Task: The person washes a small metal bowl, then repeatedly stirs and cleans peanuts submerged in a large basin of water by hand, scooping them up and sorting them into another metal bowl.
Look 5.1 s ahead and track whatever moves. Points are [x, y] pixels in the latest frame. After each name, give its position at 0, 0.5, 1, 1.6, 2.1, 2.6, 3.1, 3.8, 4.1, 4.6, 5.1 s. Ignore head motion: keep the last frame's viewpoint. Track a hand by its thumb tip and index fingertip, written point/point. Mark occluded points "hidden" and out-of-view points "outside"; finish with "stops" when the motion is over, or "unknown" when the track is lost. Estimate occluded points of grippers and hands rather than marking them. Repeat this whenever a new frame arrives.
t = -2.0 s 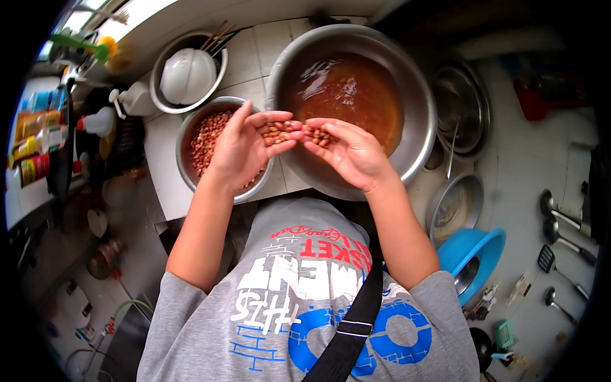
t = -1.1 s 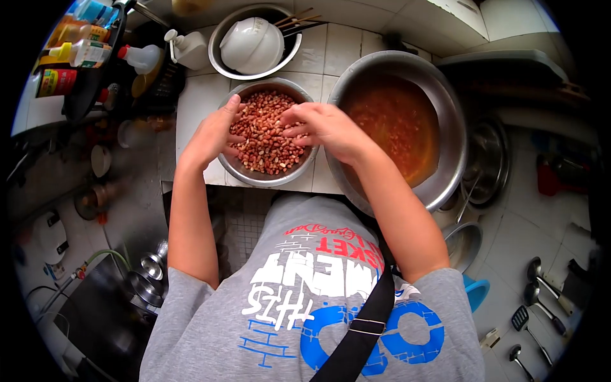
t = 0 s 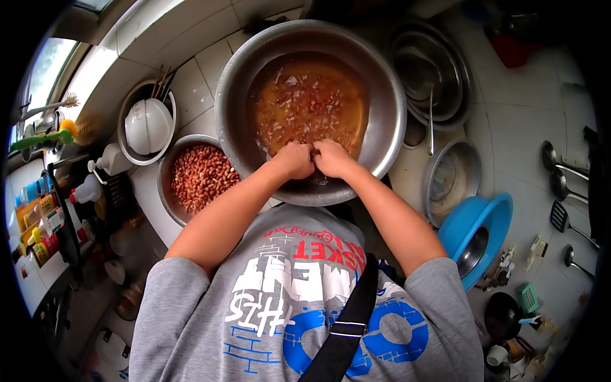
handful of red peanuts: hidden [312, 148] [315, 146] [252, 167] hidden hidden hidden hidden hidden hidden hidden
left hand: [310, 160]/[308, 152] [292, 123]/[308, 140] [274, 114]/[312, 134] [198, 145]/[237, 152] [159, 189]/[178, 183] [196, 193]/[197, 183] [190, 193]/[189, 187] [278, 68]/[282, 59] [208, 102]/[202, 94] [234, 117]/[232, 102] [304, 138]/[309, 119]
right hand: [317, 155]/[313, 147] [336, 131]/[321, 138] [359, 122]/[334, 130] [288, 134]/[263, 153] [175, 178]/[185, 187] [247, 109]/[245, 113] [313, 77]/[308, 68] [328, 131]/[323, 120] [356, 110]/[359, 94] [323, 112]/[326, 95] [339, 125]/[339, 113]

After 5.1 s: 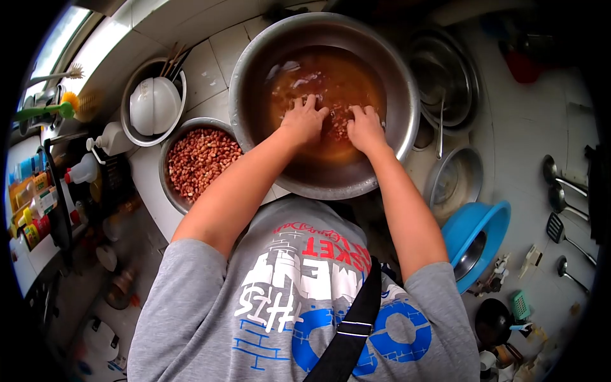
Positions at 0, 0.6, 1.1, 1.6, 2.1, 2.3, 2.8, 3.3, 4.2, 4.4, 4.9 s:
handful of red peanuts: hidden [310, 150] [316, 107] [278, 119] [294, 143] [243, 154] hidden hidden hidden hidden hidden
left hand: [317, 131]/[323, 112] [318, 140]/[320, 148] [326, 75]/[333, 101] [255, 91]/[285, 103] [237, 116]/[277, 127] [184, 137]/[225, 137] [136, 177]/[170, 168] [165, 156]/[181, 152] [309, 62]/[306, 50] [318, 82]/[322, 59] [300, 100]/[313, 71]
right hand: [352, 121]/[352, 109] [322, 158]/[318, 159] [345, 131]/[343, 139] [364, 119]/[344, 124] [341, 111]/[308, 125] [276, 117]/[250, 138] [184, 163]/[190, 170] [215, 199]/[214, 194] [376, 126]/[372, 116] [389, 128]/[381, 112] [347, 83]/[346, 69]

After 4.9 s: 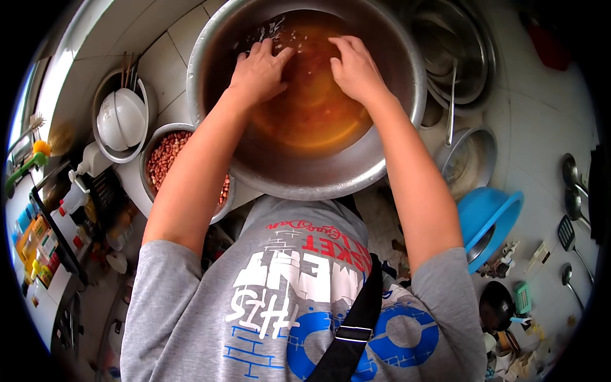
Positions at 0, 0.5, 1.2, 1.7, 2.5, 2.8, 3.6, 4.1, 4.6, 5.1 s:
handful of red peanuts: hidden hidden hidden [319, 143] [226, 168] [182, 195] hidden hidden hidden hidden
left hand: [279, 82]/[292, 47] [271, 107]/[284, 76] [291, 155]/[290, 150] [298, 122]/[303, 133] [162, 161]/[210, 147] [133, 201]/[163, 177] [133, 218]/[141, 196] [152, 163]/[145, 153] [297, 87]/[295, 56] [308, 146]/[309, 132]
right hand: [335, 58]/[332, 39] [317, 90]/[308, 72] [324, 154]/[325, 151] [341, 115]/[323, 132] [289, 111]/[244, 141] [202, 137]/[188, 172] [193, 143]/[189, 152] [348, 55]/[351, 46] [319, 89]/[311, 67] [335, 147]/[331, 134]

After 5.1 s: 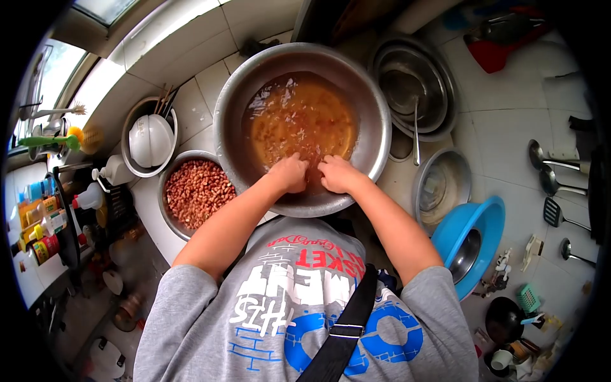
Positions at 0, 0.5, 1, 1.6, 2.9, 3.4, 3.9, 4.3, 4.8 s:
handful of red peanuts: hidden [313, 170] [311, 156] [268, 167] hidden hidden hidden hidden hidden
handful of red peanuts: hidden hidden hidden hidden hidden hidden hidden [307, 179] [306, 162]
left hand: [302, 178]/[303, 168] [302, 159]/[305, 165] [267, 129]/[301, 139] [212, 151]/[256, 152] [217, 157]/[218, 148] [297, 142]/[288, 119] [302, 178]/[306, 164] [302, 191]/[301, 190] [283, 143]/[296, 151]
right hand: [324, 179]/[321, 170] [318, 157]/[315, 161] [359, 134]/[325, 142] [316, 127]/[281, 146] [305, 113]/[304, 111] [318, 132]/[319, 117] [332, 169]/[328, 163] [308, 190]/[310, 192] [337, 141]/[327, 148]

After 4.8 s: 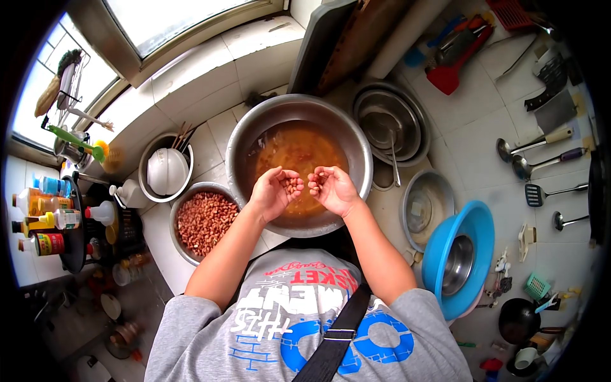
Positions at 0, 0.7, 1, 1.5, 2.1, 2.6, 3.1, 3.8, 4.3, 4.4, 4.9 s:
handful of red peanuts: [302, 185] [286, 190] [250, 201] hidden hidden hidden hidden hidden hidden hidden hidden
handful of red peanuts: hidden hidden hidden hidden hidden hidden hidden hidden hidden [306, 213] [307, 191]
left hand: [283, 171]/[293, 176] [260, 184]/[279, 179] [221, 200]/[240, 193] [183, 231]/[190, 220] [196, 221]/[192, 224] [263, 174]/[258, 167] [285, 164]/[283, 144] [309, 197]/[311, 193] [302, 221]/[299, 222] [300, 222]/[297, 223] [298, 191]/[293, 193]
right hand: [326, 168]/[318, 173] [319, 164]/[296, 173] [277, 166]/[256, 181] [190, 202]/[194, 207] [212, 209]/[203, 204] [303, 146]/[302, 132] [299, 160]/[290, 140] [325, 199]/[321, 194] [310, 223]/[309, 220] [311, 223]/[310, 221] [322, 170]/[314, 173]

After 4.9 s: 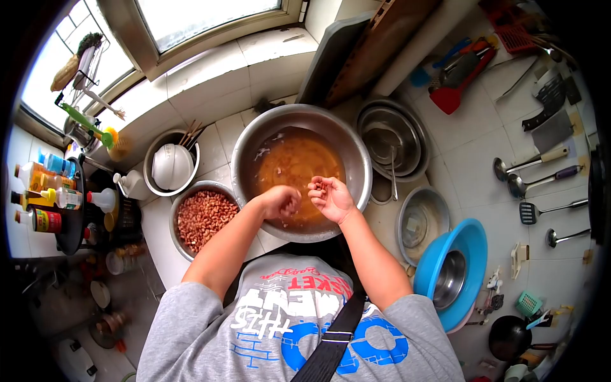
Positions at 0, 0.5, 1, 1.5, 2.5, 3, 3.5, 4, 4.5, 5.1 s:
handful of red peanuts: [307, 197] [295, 182] [231, 194] hidden hidden hidden hidden hidden hidden hidden
handful of red peanuts: hidden hidden hidden hidden hidden hidden [299, 167] [309, 168] [302, 171] [285, 178]
left hand: [299, 197]/[294, 198] [258, 164]/[281, 168] [187, 186]/[210, 181] [151, 218]/[179, 204] [184, 185]/[192, 185] [280, 175]/[269, 165] [292, 160]/[297, 161] [299, 163]/[310, 153] [272, 160]/[289, 164] [276, 159]/[299, 152]
right hand: [324, 178]/[316, 180] [335, 163]/[303, 165] [263, 160]/[233, 177] [191, 194]/[186, 208] [217, 193]/[211, 186] [328, 157]/[331, 148] [303, 156]/[296, 159] [315, 158]/[300, 159] [324, 150]/[293, 154] [327, 161]/[299, 134]

